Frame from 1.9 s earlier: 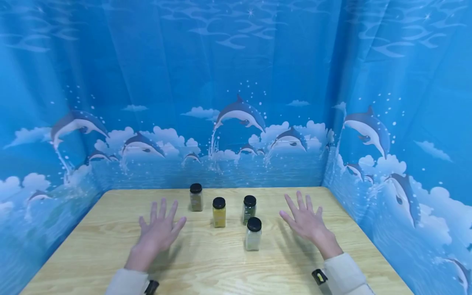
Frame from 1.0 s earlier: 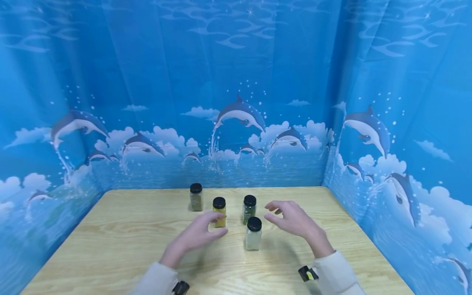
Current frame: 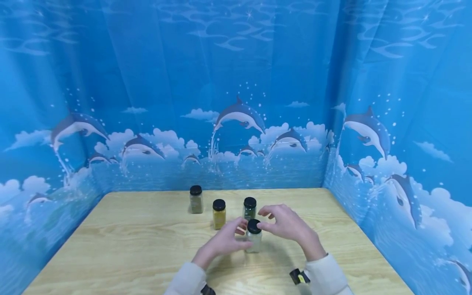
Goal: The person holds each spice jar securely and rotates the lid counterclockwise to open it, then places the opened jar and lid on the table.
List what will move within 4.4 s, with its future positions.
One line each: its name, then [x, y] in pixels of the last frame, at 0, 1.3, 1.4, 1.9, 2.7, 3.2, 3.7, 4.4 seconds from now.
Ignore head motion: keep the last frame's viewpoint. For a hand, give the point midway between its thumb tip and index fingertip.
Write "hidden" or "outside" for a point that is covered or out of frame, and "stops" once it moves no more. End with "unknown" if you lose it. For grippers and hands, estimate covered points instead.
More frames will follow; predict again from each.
glass spice jar of white powder: [254, 240] [243, 243] [242, 244] [237, 246] stops
black lid with white liner: [254, 226] [244, 229] [242, 230] [238, 231] stops
left hand: [252, 236] [244, 239] [242, 239] [238, 240] stops
right hand: [257, 221] [244, 229] [243, 230] [237, 232] [234, 233] stops

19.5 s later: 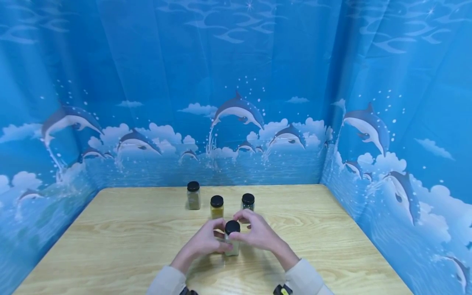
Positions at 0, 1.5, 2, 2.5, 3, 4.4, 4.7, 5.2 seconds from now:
glass spice jar of white powder: [232, 243] [232, 243] [232, 243] [232, 243] [232, 242] [247, 239] [256, 239] [267, 238]
black lid with white liner: [232, 227] [232, 227] [233, 226] [232, 226] [232, 227] [276, 219] [286, 222] [296, 232]
left hand: [231, 241] [232, 240] [232, 240] [232, 240] [232, 240] [246, 240] [254, 240] [267, 239]
right hand: [230, 228] [230, 228] [228, 226] [229, 229] [229, 227] [268, 220] [277, 226] [294, 238]

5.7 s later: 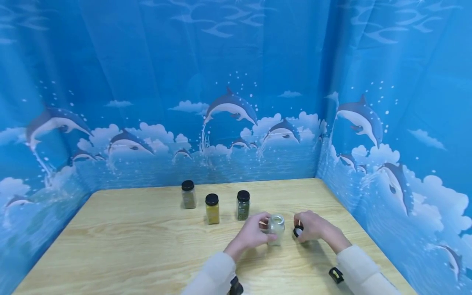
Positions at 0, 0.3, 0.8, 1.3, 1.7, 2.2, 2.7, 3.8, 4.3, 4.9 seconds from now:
glass spice jar of white powder: [276, 230] [281, 228] [286, 226] stops
black lid with white liner: [299, 232] [302, 234] [305, 236] [307, 238] stops
black-lidded jar of green herbs: [243, 206] [243, 206] [243, 206] [243, 206] [243, 206] [243, 206] [243, 206] [239, 223] [231, 230] [225, 233]
left hand: [277, 231] [283, 228] [288, 225] [288, 224] [276, 217] [242, 198] [243, 205] [237, 226] [230, 235] [224, 239]
right hand: [297, 236] [300, 239] [303, 240] [305, 241] [304, 242] [296, 209] [264, 200] [245, 213] [237, 219] [228, 224]

